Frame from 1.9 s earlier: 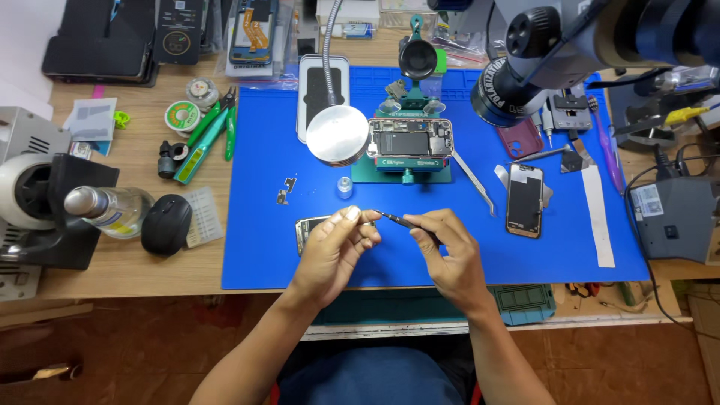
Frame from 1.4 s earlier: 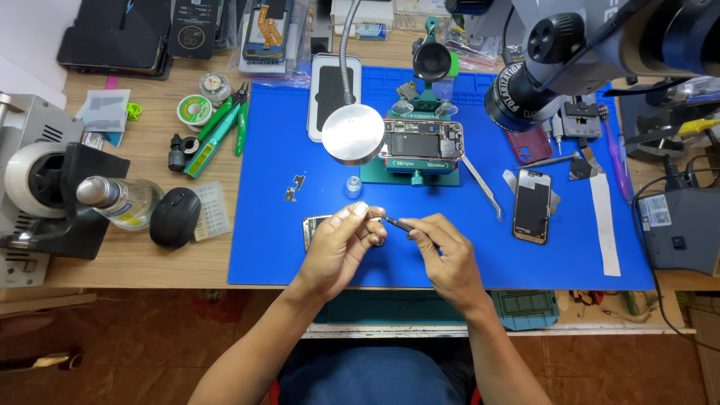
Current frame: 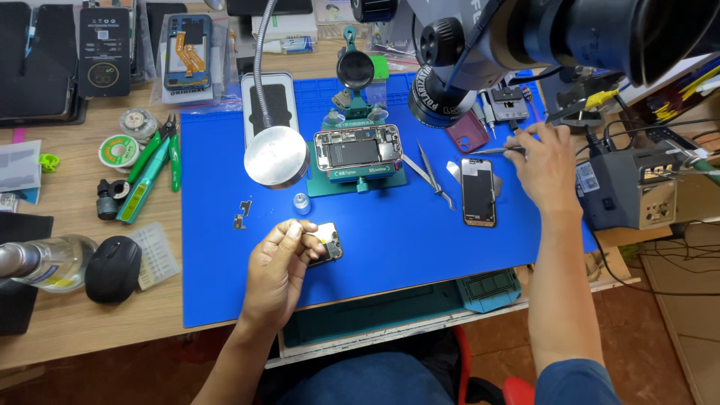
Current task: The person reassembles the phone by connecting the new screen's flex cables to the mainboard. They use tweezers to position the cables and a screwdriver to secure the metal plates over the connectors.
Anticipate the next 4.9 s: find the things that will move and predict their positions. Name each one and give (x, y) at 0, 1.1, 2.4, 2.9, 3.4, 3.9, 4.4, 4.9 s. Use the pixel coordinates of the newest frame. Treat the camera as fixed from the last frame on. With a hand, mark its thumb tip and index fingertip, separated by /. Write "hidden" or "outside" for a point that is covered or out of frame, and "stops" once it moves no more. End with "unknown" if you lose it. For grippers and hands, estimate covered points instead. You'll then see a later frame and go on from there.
silver precision screwdriver: (495, 151) (351, 233) (347, 238) (347, 236) (367, 217) (369, 216) (343, 217) (336, 216)
left hand: (296, 229)/(309, 227) (304, 228)/(318, 228) (304, 229)/(312, 230) (303, 230)/(312, 230) (284, 233)/(292, 225) outside (336, 273)/(323, 243) (341, 276)/(326, 239)
right hand: (509, 152)/(510, 146) (361, 235)/(357, 226) (352, 243)/(351, 231) (352, 240)/(349, 235) (379, 220)/(374, 212) (383, 220)/(379, 210) (361, 210)/(357, 208) (346, 213)/(341, 213)

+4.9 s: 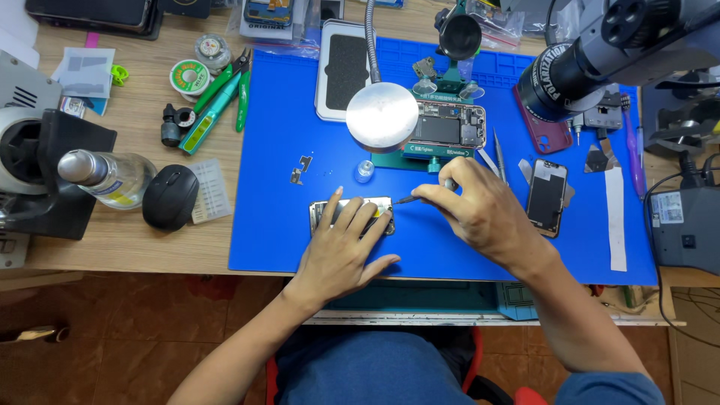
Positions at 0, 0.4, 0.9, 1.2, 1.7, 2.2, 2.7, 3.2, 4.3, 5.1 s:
silver precision screwdriver: (423, 195) (418, 195) (413, 194) (409, 196) (390, 204) (391, 203) (393, 203) (463, 203) (474, 209) (474, 212)
left hand: (399, 255)/(391, 214) (398, 256)/(390, 213) (398, 257)/(389, 214) (398, 256)/(389, 213) (398, 255)/(388, 215) (399, 256)/(388, 214) (399, 257)/(389, 215) (398, 255)/(384, 217) (325, 173)/(324, 170) (320, 176)/(321, 175)
right hand: (425, 193)/(420, 191) (422, 192)/(416, 194) (419, 191)/(413, 192) (423, 186)/(413, 196) (398, 194)/(399, 196) (391, 197)/(397, 185) (395, 202)/(401, 188) (460, 209)/(459, 203) (455, 206)/(453, 201) (456, 208)/(454, 204)

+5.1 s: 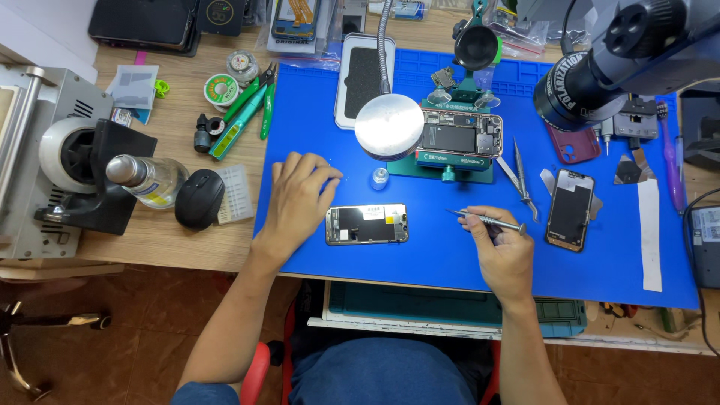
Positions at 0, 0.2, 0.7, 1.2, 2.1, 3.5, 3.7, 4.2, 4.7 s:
silver precision screwdriver: (488, 220) (489, 220) (489, 220) (490, 219) (477, 211) (477, 206) stops
left hand: (336, 181)/(338, 180) (339, 183)/(341, 185) (318, 170)/(330, 168) (330, 161)/(329, 159) (401, 212)/(405, 217) (336, 166)/(334, 164) (341, 168)/(339, 166) (349, 175)/(347, 178) (361, 192)/(351, 189)
right hand: (469, 216)/(467, 212) (469, 217)/(468, 211) (470, 217)/(468, 211) (470, 217)/(468, 211) (463, 217)/(533, 188) (468, 212)/(528, 189) (471, 210)/(533, 187) stops

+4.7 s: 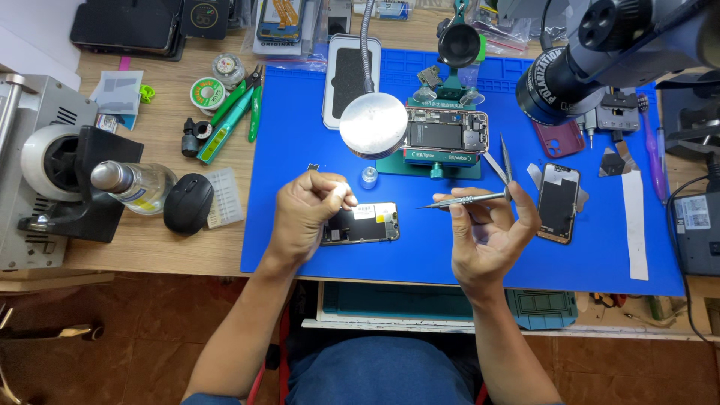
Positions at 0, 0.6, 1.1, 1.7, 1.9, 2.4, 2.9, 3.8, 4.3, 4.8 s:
silver precision screwdriver: (466, 200) (461, 205) (453, 205) (441, 219) (438, 221) (451, 192) (453, 195) (444, 193) stops
left hand: (348, 192)/(338, 190) (391, 210)/(391, 198) (391, 209)/(391, 199) (389, 208)/(388, 198) (389, 208)/(385, 197) (396, 208)/(386, 194) (394, 209)/(388, 197) (394, 207)/(384, 197) stops
right hand: (458, 207)/(516, 181) (446, 213)/(521, 189) (439, 214)/(506, 191) (429, 223)/(488, 216) (423, 225)/(486, 219) (447, 197)/(499, 169) (446, 202)/(505, 172) (438, 204)/(493, 173) (437, 196)/(490, 166) (440, 193)/(489, 164)

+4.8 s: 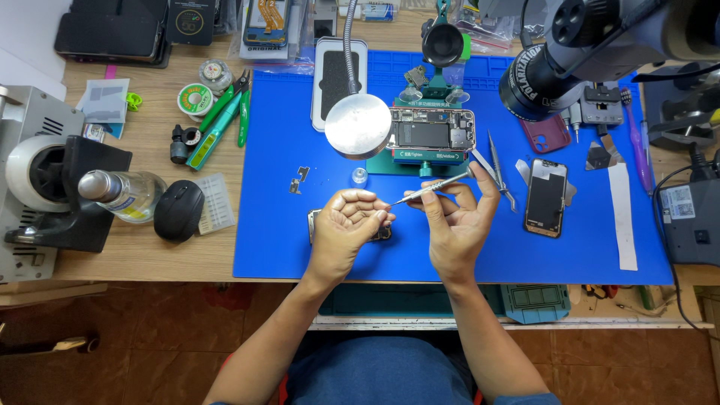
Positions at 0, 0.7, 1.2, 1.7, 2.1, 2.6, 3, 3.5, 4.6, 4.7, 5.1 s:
silver precision screwdriver: (433, 188) (422, 204) (407, 209) (402, 209) (396, 214) (391, 218) (392, 218) (391, 217) (440, 196) stops
left hand: (385, 214)/(372, 198) (382, 240)/(374, 215) (381, 240)/(371, 210) (380, 241)/(371, 211) (379, 242)/(370, 211) (379, 243)/(370, 212) (379, 241)/(370, 212) (380, 243)/(371, 213) (324, 185)/(320, 184) (327, 183)/(323, 182) (332, 176)/(328, 179)
right hand: (429, 193)/(476, 163) (418, 214)/(456, 184) (404, 218)/(425, 193) (402, 221)/(420, 195) (395, 225)/(408, 204) (392, 218)/(392, 209) (395, 219)/(397, 213) (389, 216)/(394, 209) (439, 202)/(454, 182) stops

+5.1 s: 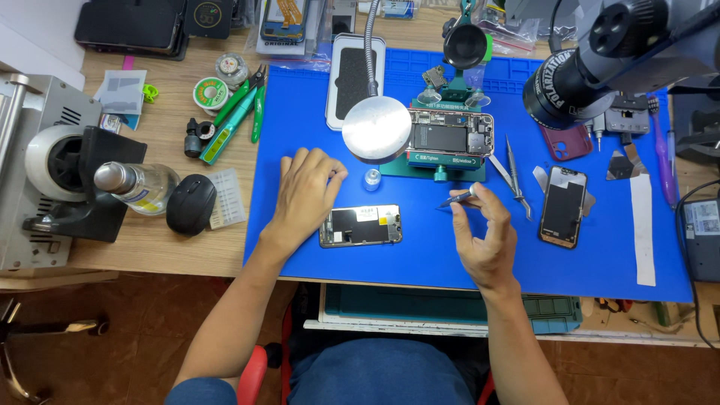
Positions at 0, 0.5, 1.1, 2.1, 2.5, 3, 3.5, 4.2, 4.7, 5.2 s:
silver precision screwdriver: (459, 198) (471, 200) (441, 209) (444, 213) (441, 213) (439, 211) (452, 204) (413, 206) (402, 212) (399, 213)
left hand: (345, 174)/(340, 177) (335, 176)/(340, 180) (389, 209)/(395, 210) (388, 207)/(391, 214) (389, 209)/(392, 215) (387, 206)/(390, 214) (370, 211)/(383, 200) (374, 228)/(375, 216) stops
right hand: (456, 208)/(476, 186) (460, 210)/(509, 183) (428, 220)/(485, 200) (429, 222)/(490, 207) (427, 222)/(485, 208) (427, 219)/(483, 205) (445, 211)/(502, 194) (413, 216)/(430, 193) (403, 218)/(413, 200) (400, 212)/(401, 204)

